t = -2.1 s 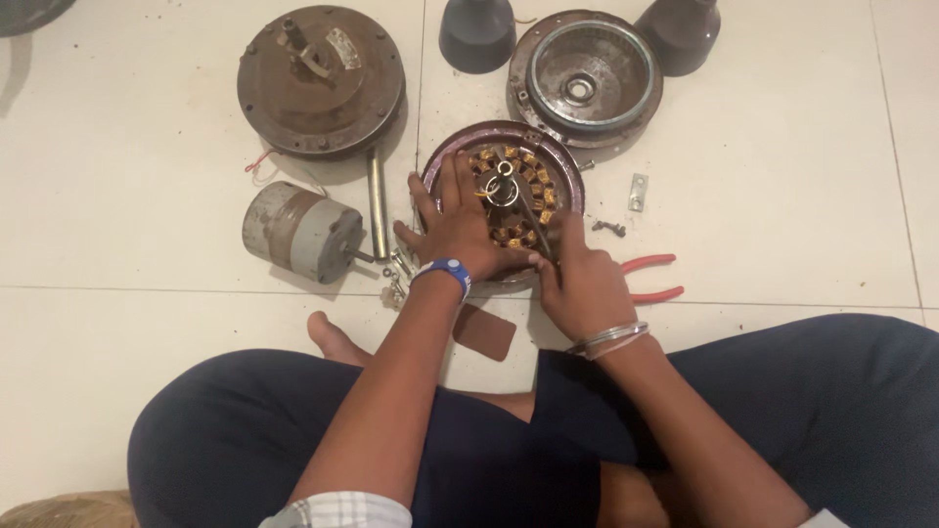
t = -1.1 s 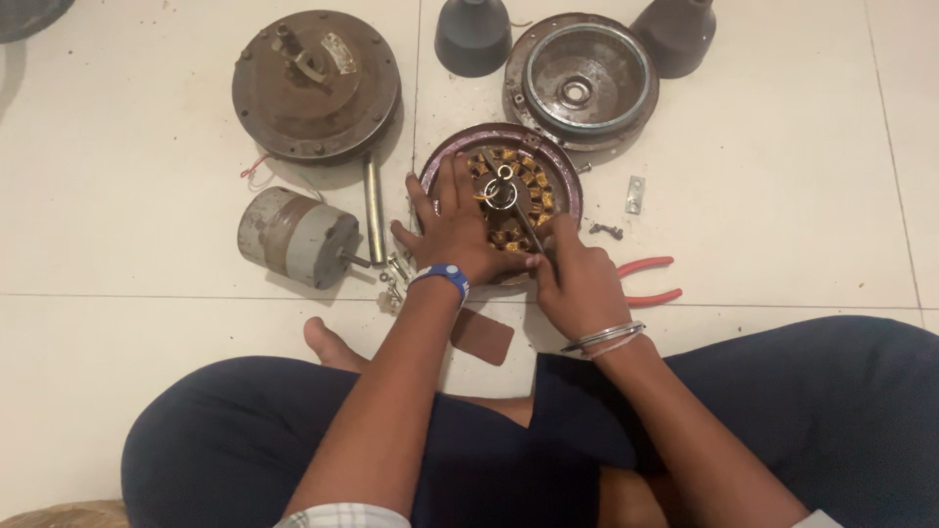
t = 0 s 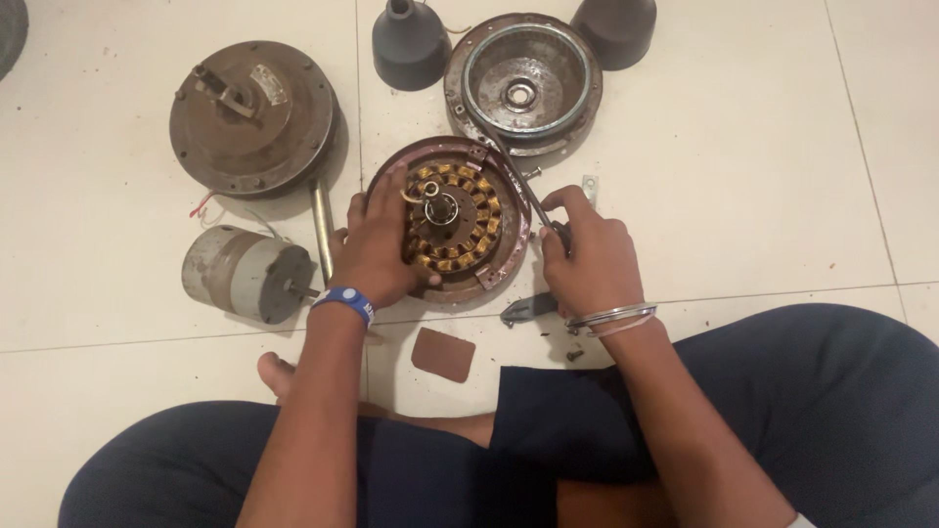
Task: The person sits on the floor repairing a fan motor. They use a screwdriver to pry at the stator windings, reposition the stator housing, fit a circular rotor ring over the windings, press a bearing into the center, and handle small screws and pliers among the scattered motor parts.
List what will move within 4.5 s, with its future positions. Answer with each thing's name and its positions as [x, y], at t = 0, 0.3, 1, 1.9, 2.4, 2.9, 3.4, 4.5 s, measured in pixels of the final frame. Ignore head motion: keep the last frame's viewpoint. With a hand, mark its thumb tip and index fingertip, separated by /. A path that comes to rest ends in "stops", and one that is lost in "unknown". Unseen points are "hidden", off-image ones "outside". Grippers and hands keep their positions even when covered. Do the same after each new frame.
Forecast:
stator housing with copper windings: [448, 220] [439, 220] [443, 200] [506, 165] [514, 174] [526, 175] [552, 139] [589, 118]
loop-handled screwdriver: [544, 220] [551, 214] [631, 219] hidden hidden hidden hidden hidden
left hand: [433, 287]/[399, 165] [418, 290]/[381, 163] [502, 239]/[380, 144] [562, 179]/[493, 115] [561, 204]/[488, 119] [577, 244]/[502, 46] [600, 233]/outside [520, 102]/outside
right hand: [546, 230]/[544, 209] [553, 224]/[555, 199] [642, 238]/[649, 226] [619, 125]/[593, 130] [597, 161]/[571, 142] [628, 193]/[593, 114] [721, 58]/[634, 55] [800, 28]/[696, 18]

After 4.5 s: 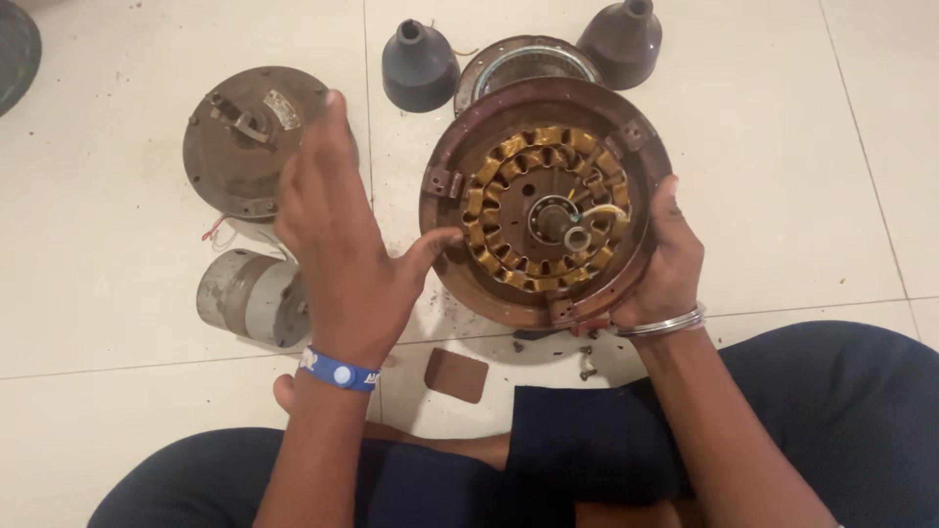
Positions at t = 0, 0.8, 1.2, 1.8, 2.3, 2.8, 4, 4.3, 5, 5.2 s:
stator housing with copper windings: [546, 205] [556, 194] [565, 190] [581, 189] [598, 181] [599, 173] [588, 180] [583, 178] [582, 152] [575, 156]
left hand: [471, 236]/[331, 105] [536, 259]/[417, 88] [501, 172]/[434, 97] [548, 225]/[448, 102] [581, 252]/[466, 92] [553, 191]/[489, 89] [520, 172]/[511, 158] [541, 166]/[527, 146] [520, 100]/[522, 125] [460, 90]/[491, 142]
right hand: [678, 178]/[612, 153] [691, 158]/[619, 137] [702, 153]/[625, 131] [715, 154]/[642, 132] [734, 140]/[651, 124] [735, 132]/[657, 115] [724, 138]/[647, 125] [714, 131]/[637, 120] [717, 94]/[645, 91] [698, 92]/[628, 92]

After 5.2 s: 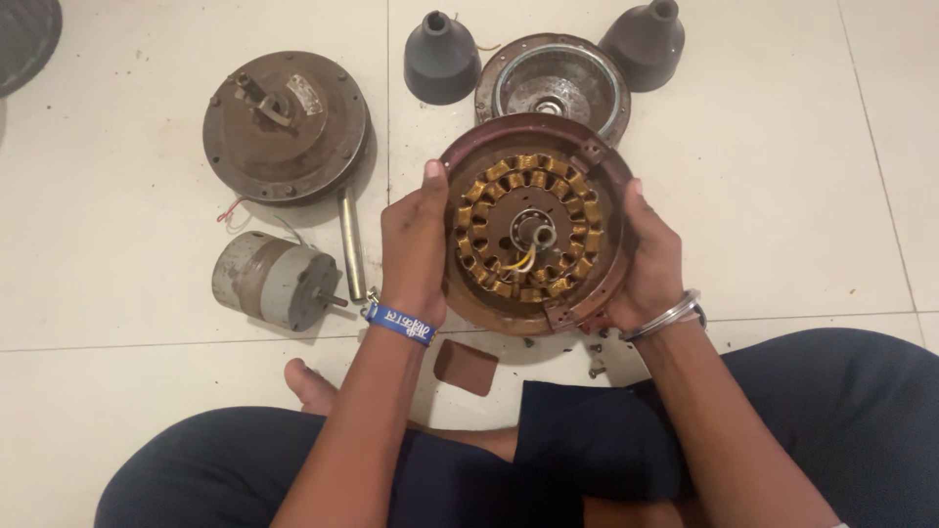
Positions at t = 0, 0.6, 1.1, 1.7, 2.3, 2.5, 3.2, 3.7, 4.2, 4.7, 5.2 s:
stator housing with copper windings: [534, 224] [462, 196] [446, 191] [476, 238] [476, 244] [476, 246] [475, 245] [478, 243] stops
loop-handled screwdriver: hidden [635, 259] [623, 261] [642, 274] [635, 278] [630, 283] [604, 309] stops
brown sandpaper piece: [465, 367] [465, 367] [465, 367] [465, 367] [465, 367] [465, 367] [451, 374] [458, 403] [613, 246] [609, 252] [644, 238]
left hand: [435, 167]/[463, 207] [361, 167]/[397, 193] [334, 175]/[373, 197] [401, 202]/[424, 239] [407, 207]/[424, 248] [399, 211]/[398, 247] [382, 240]/[372, 248] [397, 242]/[382, 248] [465, 224]/[468, 224] [607, 272]/[594, 258] [539, 205]/[531, 182]
right hand: [639, 181]/[586, 168] [641, 213]/[637, 194] [621, 263]/[616, 234] [650, 284]/[644, 266] [643, 288]/[638, 269] [627, 280]/[627, 262] [449, 427]/[448, 386] [474, 409]/[450, 385] [624, 262]/[600, 229] [641, 282]/[622, 220] [683, 253]/[683, 219]

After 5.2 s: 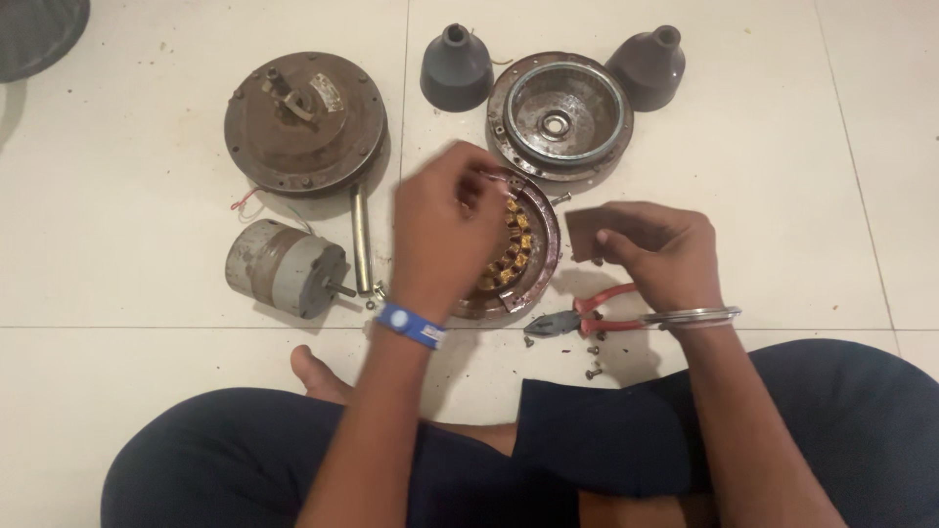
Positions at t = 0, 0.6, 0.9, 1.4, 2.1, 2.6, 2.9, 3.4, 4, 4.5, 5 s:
stator housing with copper windings: [483, 243] [483, 243] [483, 243] [483, 243] [483, 243] [483, 243] [456, 247] [453, 247] [467, 246] [499, 250] [538, 252]
brown sandpaper piece: [591, 235] hidden hidden hidden hidden hidden hidden [531, 267] stops
left hand: [498, 191]/[494, 176] [478, 286]/[422, 198] [466, 288]/[419, 199] [460, 286]/[414, 198] [464, 277]/[408, 196] [468, 274]/[420, 200] [443, 250]/[426, 226] [455, 240]/[437, 226] [428, 226]/[433, 231] [420, 241]/[439, 245] [463, 239]/[479, 249]
right hand: [601, 234]/[602, 211] [504, 292]/[483, 281] [485, 301]/[468, 297] [492, 296]/[479, 293] [485, 304]/[462, 293] [563, 242]/[551, 237] [534, 255]/[540, 233] [491, 266]/[511, 220] [488, 251]/[495, 214] [533, 219]/[478, 212] [543, 221]/[492, 229]

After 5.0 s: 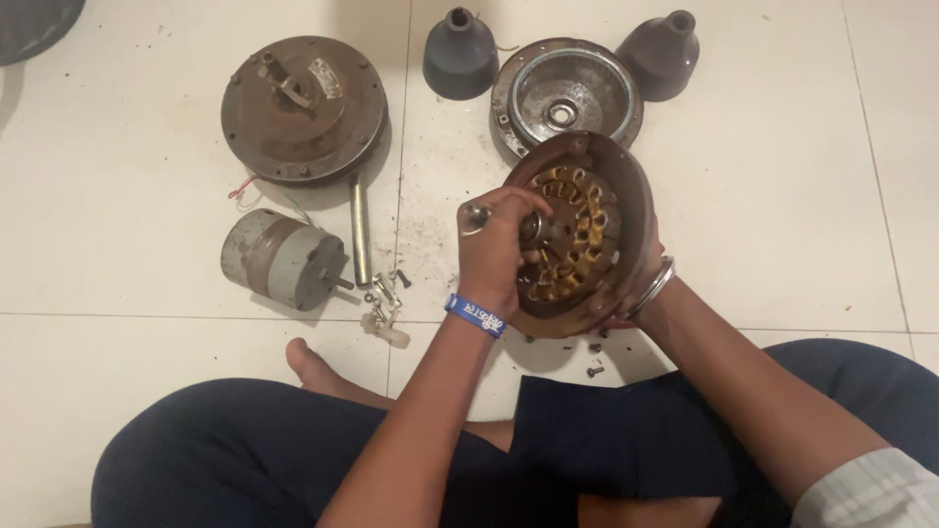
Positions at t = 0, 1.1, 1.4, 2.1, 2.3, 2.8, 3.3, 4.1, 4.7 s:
stator housing with copper windings: [575, 235] [573, 225] [524, 227] [459, 230] [459, 232] [459, 239] [458, 237] [466, 224] [466, 224]
brown sandpaper piece: [627, 229] [627, 229] [627, 229] [627, 229] [627, 229] [613, 243] [612, 232] hidden hidden
left hand: [522, 198]/[544, 210] [524, 191]/[539, 204] [499, 193]/[504, 200] [469, 192]/[456, 207] [470, 196]/[458, 211] [474, 200]/[451, 200] [476, 218]/[448, 190] [482, 165]/[424, 121] [442, 147]/[399, 115]
right hand: [620, 180]/[551, 190] [625, 166]/[536, 189] [610, 156]/[565, 163] [594, 217]/[592, 205] [618, 211]/[621, 197] [625, 248]/[636, 229] [627, 234]/[635, 209] [592, 170]/[582, 133] [582, 141]/[599, 105]

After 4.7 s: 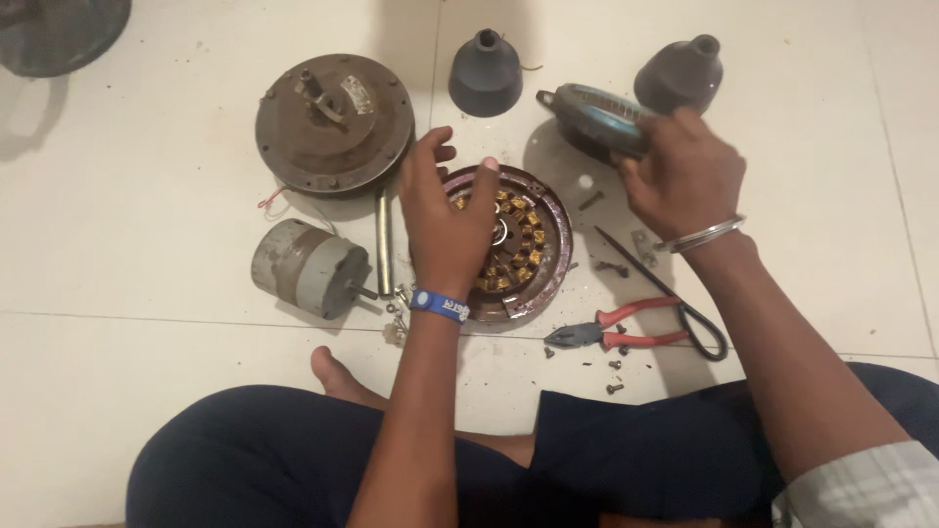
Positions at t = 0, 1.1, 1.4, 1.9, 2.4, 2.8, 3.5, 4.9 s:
rusty motor cover plate: [599, 129] [682, 192] [672, 192] [686, 185] [687, 172] [639, 133] [612, 98] [647, 100]
blue-grey rotor ring: [609, 114] [717, 156] [813, 113] outside [918, 120] [813, 126] [852, 66] [830, 106]
left hand: [491, 166]/[450, 132] [585, 135]/[678, 143] [563, 155]/[638, 141] [569, 157]/[629, 140] [568, 146]/[621, 133] [524, 131]/[573, 106] [486, 98]/[537, 61] [529, 85]/[577, 55]
right hand: [625, 163]/[644, 129] [700, 245]/[748, 209] [896, 144]/[861, 189] outside outside/[926, 153] [783, 171]/[812, 155] [825, 155]/[842, 127] [808, 138]/[839, 124]

